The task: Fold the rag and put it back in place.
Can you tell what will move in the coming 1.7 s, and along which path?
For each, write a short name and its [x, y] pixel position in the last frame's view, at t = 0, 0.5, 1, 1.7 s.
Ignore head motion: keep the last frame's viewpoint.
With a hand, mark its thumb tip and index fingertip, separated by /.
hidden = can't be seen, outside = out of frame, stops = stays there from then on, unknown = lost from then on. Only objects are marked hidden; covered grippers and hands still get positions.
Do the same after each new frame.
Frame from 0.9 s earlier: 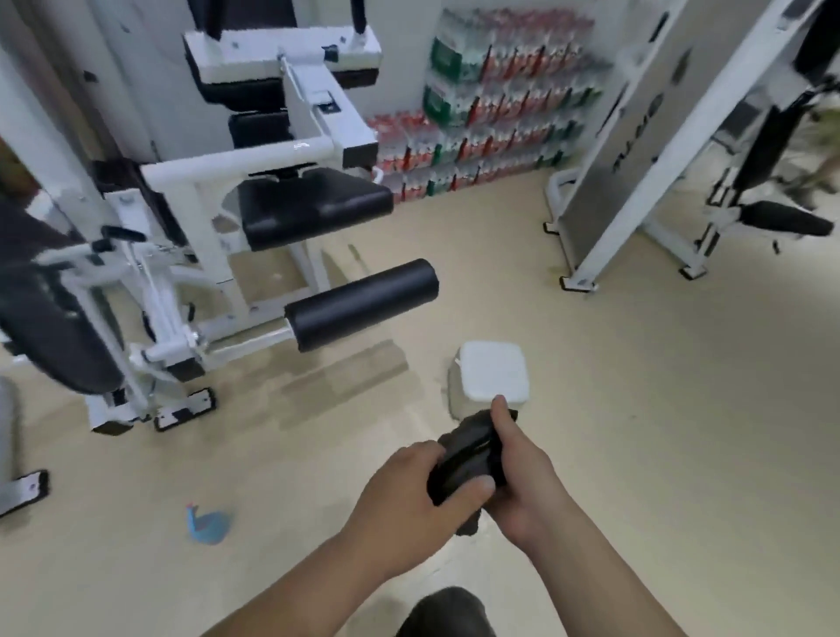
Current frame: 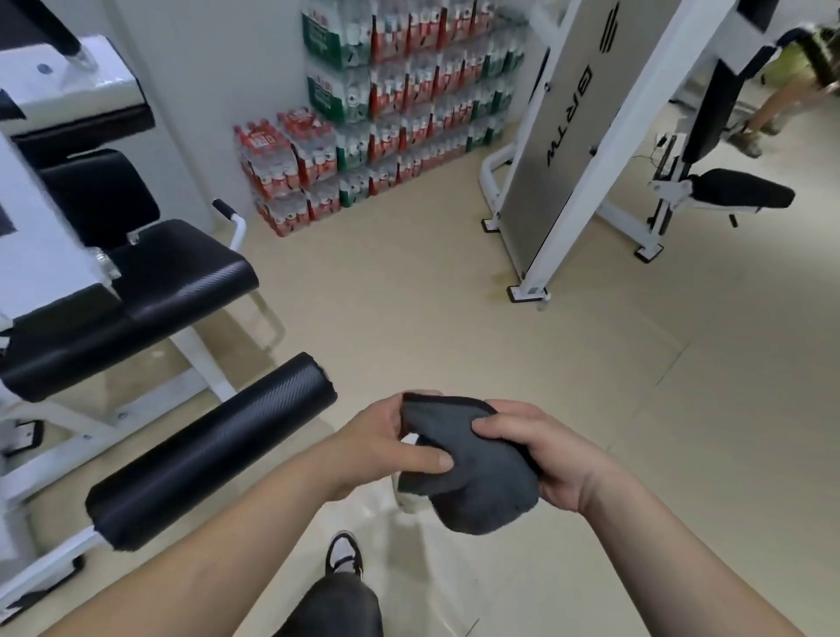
dark gray rag with green underside: [470, 462] [452, 435] [439, 453] [443, 447]
left hand: [444, 465]/[448, 406] [442, 430]/[448, 421] [425, 423]/[424, 419] [429, 455]/[428, 444]
right hand: [476, 425]/[454, 425] [469, 428]/[463, 427] [449, 417]/[445, 414] [463, 448]/[453, 443]

